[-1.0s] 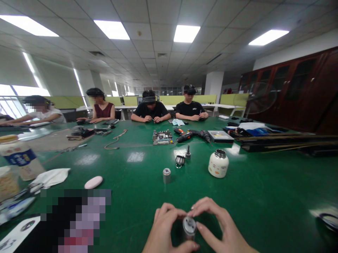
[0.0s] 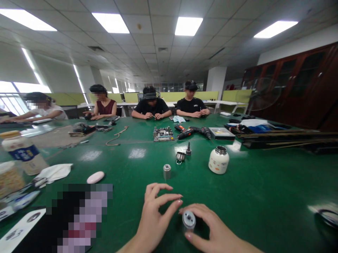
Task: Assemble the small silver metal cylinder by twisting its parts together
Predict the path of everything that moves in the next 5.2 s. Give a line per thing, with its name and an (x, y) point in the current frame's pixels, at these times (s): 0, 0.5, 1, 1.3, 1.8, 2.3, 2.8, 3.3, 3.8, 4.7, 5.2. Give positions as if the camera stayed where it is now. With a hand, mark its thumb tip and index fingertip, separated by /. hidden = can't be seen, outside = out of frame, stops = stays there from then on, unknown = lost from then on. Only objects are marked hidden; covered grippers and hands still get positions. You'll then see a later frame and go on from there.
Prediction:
left hand: (179, 201)/(181, 197) (187, 215)/(191, 213) (196, 238)/(187, 207) (194, 236)/(188, 215) (196, 238)/(188, 217) (196, 238)/(187, 217) (196, 237)/(187, 216) (185, 220)/(186, 207) (169, 196)/(173, 194) (189, 228)/(187, 202) (193, 235)/(187, 213)
right hand: (189, 236)/(181, 217) (190, 236)/(182, 220) (200, 227)/(189, 200) (200, 214)/(191, 213) (196, 192)/(192, 190) (195, 195)/(192, 194) (186, 219)/(184, 215) (187, 237)/(187, 217) (190, 238)/(187, 219) (195, 236)/(186, 211) (198, 227)/(185, 216)

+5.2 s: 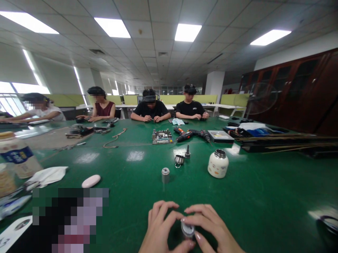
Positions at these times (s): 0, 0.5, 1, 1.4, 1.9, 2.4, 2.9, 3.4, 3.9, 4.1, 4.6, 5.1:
left hand: (191, 244)/(186, 220) (193, 246)/(186, 222) (192, 244)/(187, 223) (194, 246)/(187, 221) (192, 248)/(185, 216) outside/(197, 226) (189, 247)/(181, 201) (190, 252)/(182, 202) (189, 247)/(195, 221) (190, 247)/(196, 220) (190, 242)/(193, 217) (187, 241)/(194, 232)
right hand: (197, 235)/(183, 223) (190, 217)/(185, 217) (193, 204)/(189, 201) (192, 223)/(185, 222) (194, 231)/(184, 213) (202, 241)/(186, 210) (203, 245)/(185, 211) (203, 246)/(184, 211) (203, 246)/(185, 211) (201, 245)/(185, 211) (204, 236)/(193, 203) (193, 238)/(180, 228)

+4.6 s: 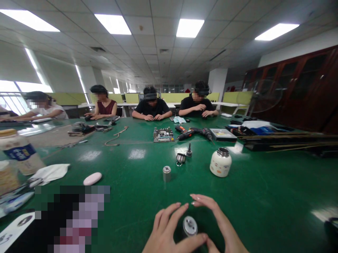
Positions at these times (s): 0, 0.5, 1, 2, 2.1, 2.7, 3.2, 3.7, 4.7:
left hand: (192, 242)/(195, 216) (189, 240)/(195, 231) (186, 245)/(192, 224) (193, 249)/(199, 246) (189, 247)/(195, 240) (184, 237)/(200, 226) (184, 228)/(193, 211) (173, 206)/(177, 201) (187, 227)/(194, 218)
right hand: (206, 236)/(195, 202) (195, 238)/(182, 227) (194, 209)/(192, 205) (190, 225)/(193, 223) (191, 230)/(196, 218) outside/(186, 214) outside/(185, 220) (197, 249)/(187, 226) (188, 241)/(182, 224)

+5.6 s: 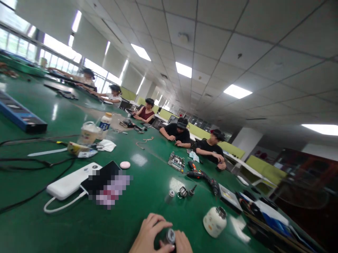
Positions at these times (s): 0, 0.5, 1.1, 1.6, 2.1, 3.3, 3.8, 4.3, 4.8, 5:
small silver metal cylinder: (169, 238) (170, 238) (169, 237) (169, 238) (169, 238) (171, 236) (166, 242) stops
left hand: (168, 249)/(173, 228) (172, 249)/(175, 231) (171, 246)/(173, 231) (168, 246)/(170, 236) (170, 248)/(170, 237) (168, 237)/(173, 231) (165, 224)/(168, 221) (160, 224)/(163, 221) (167, 238)/(171, 237) (169, 249)/(175, 223)

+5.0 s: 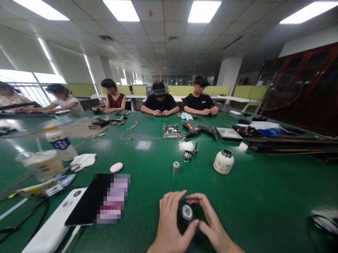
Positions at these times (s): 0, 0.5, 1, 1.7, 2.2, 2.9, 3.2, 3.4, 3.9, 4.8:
left hand: (191, 218)/(187, 195) (187, 218)/(186, 195) (196, 225)/(187, 196) (196, 227)/(188, 198) (196, 223)/(190, 197) (184, 206)/(187, 203) (177, 202)/(178, 199) (178, 201)/(179, 198) (187, 210)/(188, 209) (189, 223)/(188, 195)
right hand: (197, 220)/(190, 199) (188, 213)/(184, 208) (197, 191)/(197, 189) (190, 208)/(190, 213) (188, 210)/(188, 211) (188, 221)/(186, 211) (187, 222)/(186, 212) (187, 221)/(186, 212) (188, 221)/(186, 213) (191, 211)/(185, 208)

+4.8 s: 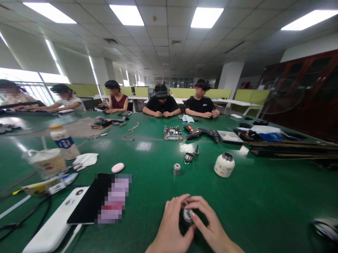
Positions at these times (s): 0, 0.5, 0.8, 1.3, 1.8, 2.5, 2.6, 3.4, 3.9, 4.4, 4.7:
left hand: (190, 225)/(189, 197) (189, 224)/(190, 198) (191, 224)/(190, 198) (191, 223)/(190, 199) (192, 224)/(190, 199) (189, 223)/(192, 203) (190, 223)/(193, 204) (176, 201)/(177, 198) (180, 203)/(182, 200) (188, 213)/(192, 211) (187, 213)/(196, 203)
right hand: (191, 213)/(186, 210) (197, 196)/(194, 193) (197, 200)/(194, 195) (189, 211)/(184, 208) (192, 209)/(186, 206) (191, 212)/(189, 210) (190, 212)/(189, 205) (185, 226)/(186, 212) (185, 226)/(185, 211) (186, 223)/(184, 212) (188, 222)/(185, 206)

